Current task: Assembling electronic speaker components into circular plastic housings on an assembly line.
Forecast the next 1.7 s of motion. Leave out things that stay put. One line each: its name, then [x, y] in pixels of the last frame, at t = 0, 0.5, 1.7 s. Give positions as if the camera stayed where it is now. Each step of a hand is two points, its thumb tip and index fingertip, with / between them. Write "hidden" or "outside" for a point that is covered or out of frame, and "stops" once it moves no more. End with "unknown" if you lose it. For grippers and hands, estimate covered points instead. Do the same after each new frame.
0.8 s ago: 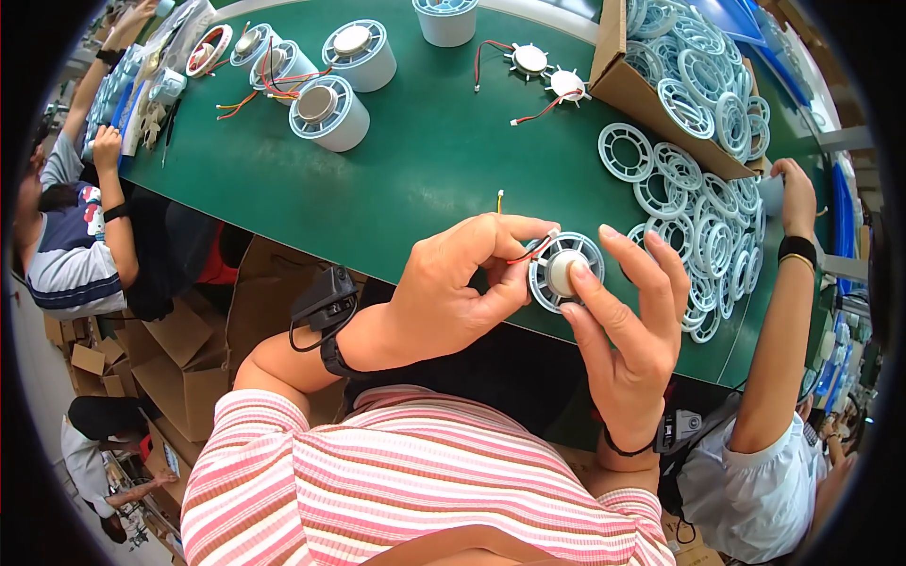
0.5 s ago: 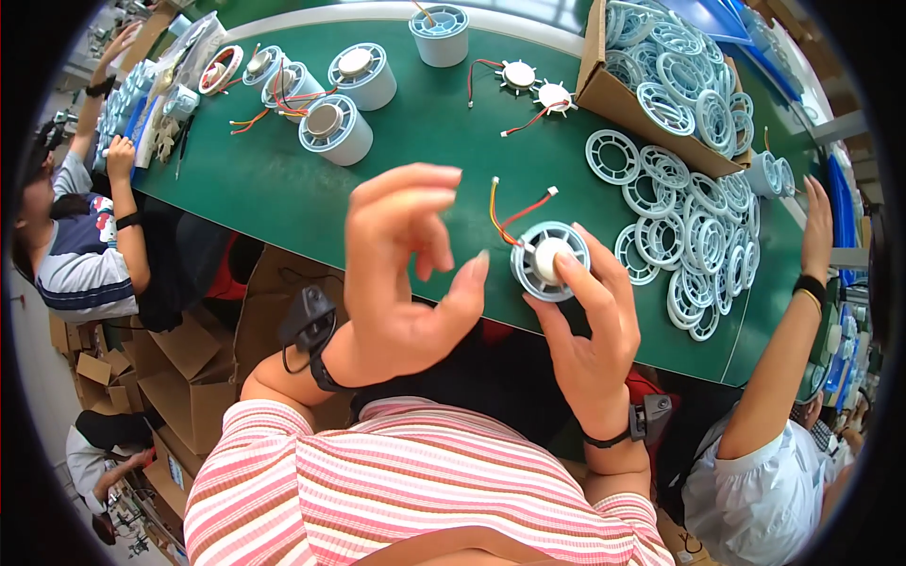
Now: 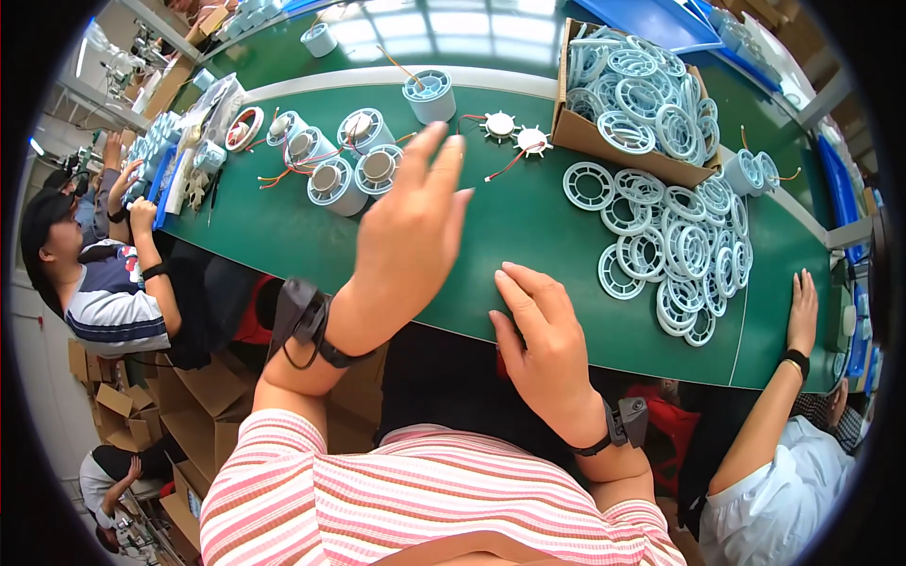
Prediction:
light blue cylindrical housing with wired speaker: [379, 171] [379, 171] [347, 180]
white spoked speaker component with wires: [531, 140] [537, 182] hidden
light blue cylindrical housing with wired speaker: [335, 185] [335, 185] [318, 163]
left hand: [460, 189]/[457, 144] [518, 221]/[517, 198] [330, 192]/[323, 144]
right hand: [504, 314]/[504, 273] [510, 319]/[510, 287] [354, 210]/[357, 154]

